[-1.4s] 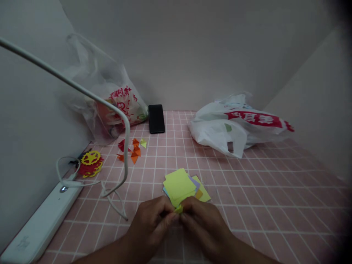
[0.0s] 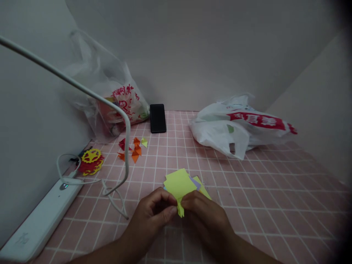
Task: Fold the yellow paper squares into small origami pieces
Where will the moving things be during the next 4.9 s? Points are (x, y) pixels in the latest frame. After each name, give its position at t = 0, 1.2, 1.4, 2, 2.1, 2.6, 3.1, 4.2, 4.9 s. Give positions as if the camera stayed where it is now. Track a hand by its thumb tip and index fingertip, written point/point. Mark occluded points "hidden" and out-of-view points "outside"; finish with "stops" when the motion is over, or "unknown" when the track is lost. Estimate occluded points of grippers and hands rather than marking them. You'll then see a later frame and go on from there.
left hand: (178, 208)/(176, 208) (175, 208)/(171, 212) (175, 207)/(171, 212) (173, 212)/(176, 216) (173, 211)/(176, 215) (176, 217)/(177, 222) (177, 225)/(179, 229) (177, 204)/(176, 207) (178, 207)/(176, 209)
right hand: (189, 208)/(182, 216) (185, 208)/(180, 214) (187, 207)/(181, 210) (184, 213)/(181, 219) (185, 210)/(182, 219) (191, 195)/(191, 205) (188, 195)/(192, 205) (185, 206)/(182, 208) (187, 206)/(179, 211)

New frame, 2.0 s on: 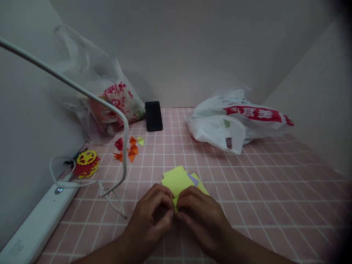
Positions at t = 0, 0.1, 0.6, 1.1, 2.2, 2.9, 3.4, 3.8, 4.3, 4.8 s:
yellow folded origami piece: (175, 205) (176, 207) (179, 208) (181, 213) (175, 202) (176, 203) stops
left hand: (171, 210)/(173, 215) (171, 210)/(173, 214) (174, 216)/(175, 221) (174, 223)/(176, 228) (175, 202)/(174, 206) (176, 206)/(174, 207) (177, 205)/(175, 203) (176, 205)/(173, 207) stops
right hand: (181, 211)/(178, 218) (182, 208)/(179, 217) (188, 193)/(188, 202) (186, 193)/(189, 203) (182, 204)/(179, 206) (184, 204)/(177, 209) (182, 206)/(178, 213) (184, 210)/(175, 215) (183, 206)/(177, 212) (184, 206)/(176, 212)

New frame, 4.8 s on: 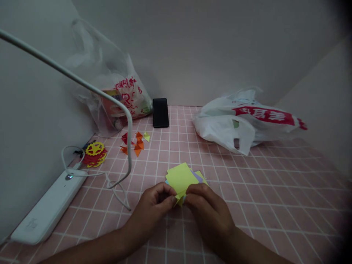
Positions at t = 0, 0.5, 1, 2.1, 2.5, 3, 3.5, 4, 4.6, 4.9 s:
left hand: (180, 198)/(176, 200) (183, 200)/(178, 202) (178, 193)/(174, 195) (176, 208)/(179, 194) (172, 204)/(179, 202) (178, 201)/(180, 201) stops
right hand: (188, 200)/(180, 205) (190, 206)/(181, 209) (190, 214)/(177, 213) (192, 202)/(183, 208) (190, 203)/(181, 210) (189, 201)/(183, 208) (187, 200)/(185, 205) (190, 197)/(185, 205) stops

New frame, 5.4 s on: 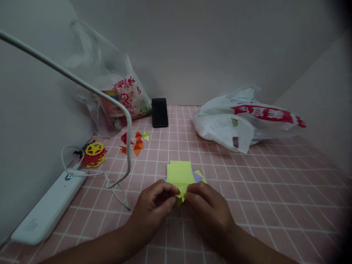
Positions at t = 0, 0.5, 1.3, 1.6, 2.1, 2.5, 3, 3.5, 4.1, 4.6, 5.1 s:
yellow folded origami piece: (181, 195) (180, 194) (179, 197) (179, 197) (164, 172) (164, 155) (156, 137) (153, 138) stops
left hand: (175, 198)/(179, 197) (176, 197)/(172, 204) (173, 189)/(177, 193) (178, 201)/(179, 193) (167, 175)/(163, 170) (165, 151)/(163, 152) (157, 133)/(154, 127) (148, 126)/(147, 122) (129, 138)/(128, 133) (135, 135)/(134, 131) (136, 135)/(135, 131)

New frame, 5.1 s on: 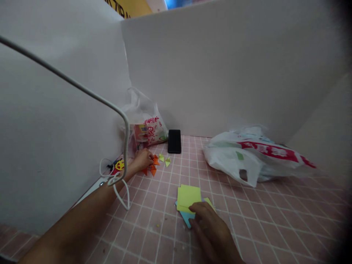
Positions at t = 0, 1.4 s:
left hand: (154, 157)/(154, 153) (154, 150)/(154, 147)

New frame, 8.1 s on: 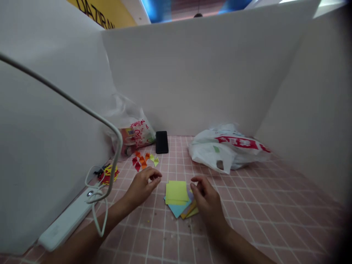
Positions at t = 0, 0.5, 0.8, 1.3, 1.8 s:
stack of colored paper squares: (179, 197) (182, 199) (184, 201) (182, 199) (184, 205)
left hand: (159, 179)/(161, 179) (179, 214)/(181, 179) (185, 213)/(183, 182) (185, 207)/(179, 178) (182, 220)/(182, 185)

